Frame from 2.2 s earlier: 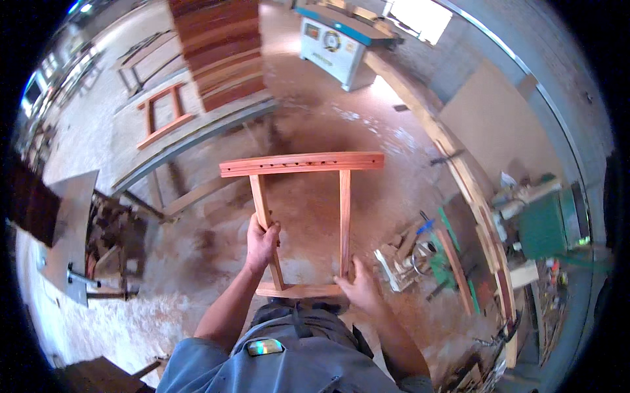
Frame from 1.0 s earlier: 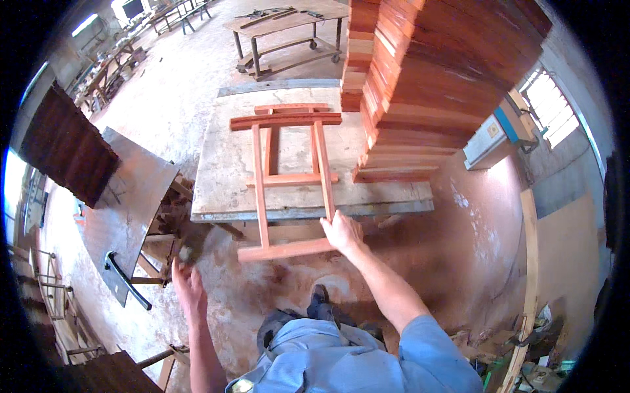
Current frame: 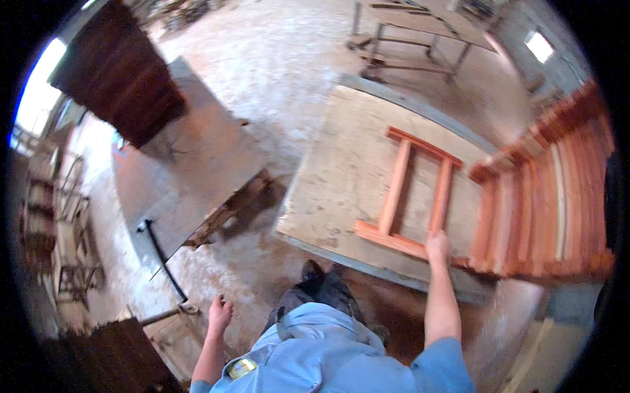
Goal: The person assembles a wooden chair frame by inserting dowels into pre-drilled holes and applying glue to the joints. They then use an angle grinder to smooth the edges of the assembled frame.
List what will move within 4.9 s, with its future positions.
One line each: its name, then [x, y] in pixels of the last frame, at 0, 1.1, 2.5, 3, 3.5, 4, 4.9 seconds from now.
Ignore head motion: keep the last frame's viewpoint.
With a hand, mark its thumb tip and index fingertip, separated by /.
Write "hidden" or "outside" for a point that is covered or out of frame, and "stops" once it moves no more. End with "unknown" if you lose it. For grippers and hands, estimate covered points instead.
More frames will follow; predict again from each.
reddish wooden chair frame: hidden hidden [90, 24] [92, 24] [89, 29] [92, 84] [337, 263]
left hand: [229, 304]/[223, 296] [259, 375]/[257, 375] [144, 245]/[134, 244] [57, 83]/[43, 80] [53, 79]/[46, 73] [66, 148]/[62, 146] [266, 275]/[265, 264]
right hand: [431, 230]/[434, 233] [366, 214]/[374, 202] [312, 220]/[313, 222] [280, 219]/[282, 222] [249, 181]/[252, 183] [78, 74]/[78, 89] [298, 333]/[305, 330]

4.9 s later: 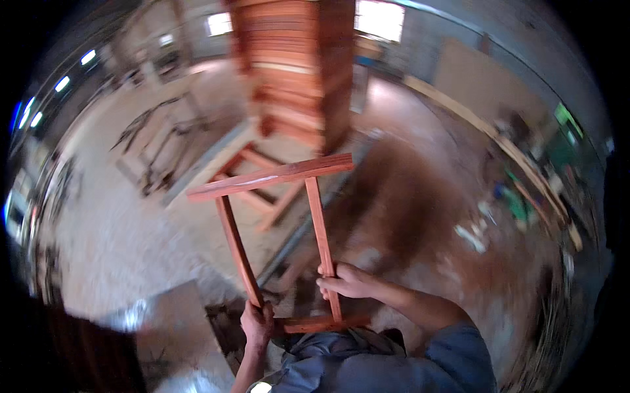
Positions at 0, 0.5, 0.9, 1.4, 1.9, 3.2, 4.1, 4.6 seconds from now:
reddish wooden chair frame: [281, 246] [436, 231] [483, 224] [491, 218] [483, 209] [488, 213] [502, 209] [506, 209]
left hand: [268, 303]/[261, 302] [407, 253]/[398, 251] [458, 231]/[451, 226] [487, 219]/[484, 218] [500, 214]/[496, 214] [504, 217]/[499, 214] [511, 211]/[505, 202] [514, 208]/[507, 198]
right hand: [318, 284]/[320, 280] [445, 279]/[452, 275] [484, 259]/[490, 262] [541, 259]/[540, 262] [559, 250]/[556, 253] [567, 228]/[565, 230] [562, 251]/[564, 247] [548, 256]/[547, 253]

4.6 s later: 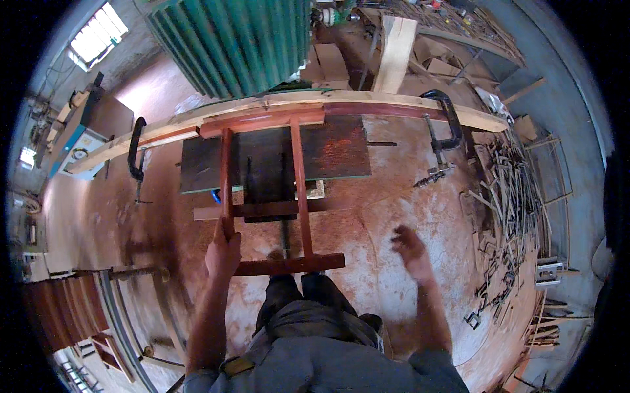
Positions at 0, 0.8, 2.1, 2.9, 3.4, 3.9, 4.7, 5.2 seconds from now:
reddish wooden chair frame: [266, 192] [268, 190] [275, 194] [269, 196] [262, 207] [201, 230] [156, 275] [147, 267]
green drill press lever: [350, 0] [350, 0] [376, 82] hidden hidden outside stops
left hand: [238, 236]/[222, 219] [237, 179]/[226, 174] [246, 173]/[239, 172] [238, 169]/[232, 167] [226, 188]/[222, 184] [172, 239]/[160, 227] [144, 281]/[127, 263] [123, 272]/[113, 248]
right hand: [397, 246]/[399, 229] [524, 113]/[513, 98] outside/[505, 377] unknown

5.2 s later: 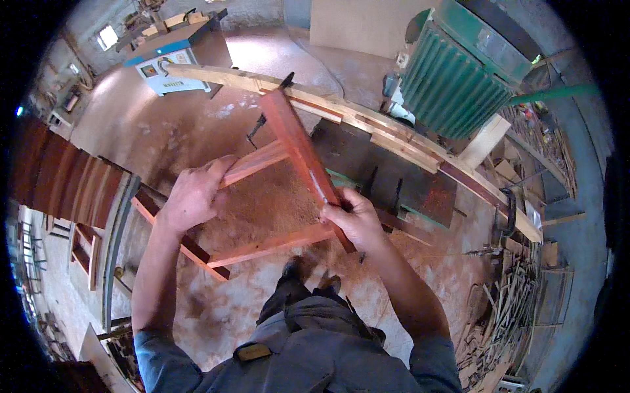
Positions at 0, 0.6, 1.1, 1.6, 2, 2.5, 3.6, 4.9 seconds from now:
reddish wooden chair frame: [256, 201] [272, 187] [275, 192] [328, 208] [311, 202] [308, 213] [327, 206] [374, 205]
left hand: [222, 190]/[233, 160] [303, 274]/[303, 262] [264, 233]/[256, 223] [292, 222]/[294, 215] [282, 214]/[280, 207] [271, 221]/[270, 215] [292, 207]/[293, 203] [341, 193]/[340, 193]
right hand: [324, 210]/[323, 197] [375, 212]/[364, 210] [328, 267]/[326, 261] [391, 304]/[384, 295] [481, 269]/[485, 265] [492, 258]/[492, 253] [482, 262]/[483, 254] [403, 286]/[403, 278]

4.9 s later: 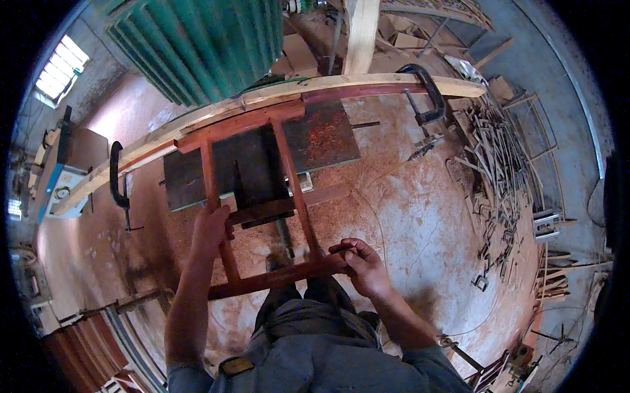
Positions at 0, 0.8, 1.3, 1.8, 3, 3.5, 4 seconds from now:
left hand: [223, 211]/[224, 209] [229, 182]/[226, 179] [226, 184]/[221, 183] [227, 180]/[220, 182] [227, 178]/[222, 179] [220, 184]/[216, 184] [216, 183]/[211, 184]

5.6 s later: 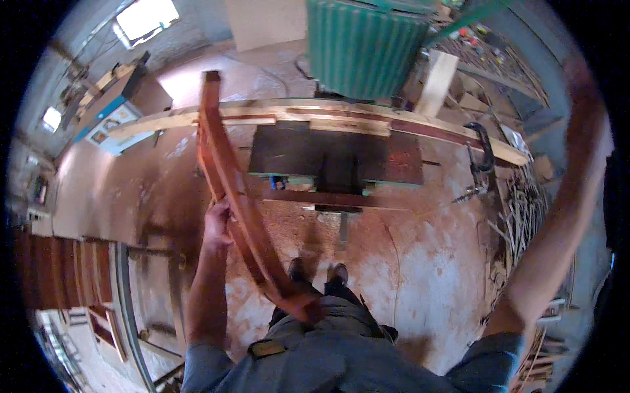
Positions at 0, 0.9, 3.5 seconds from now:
reddish wooden chair frame: [241, 211] [326, 204] [334, 189]
left hand: [227, 199]/[229, 191] [294, 224]/[297, 217] [310, 164]/[303, 164]

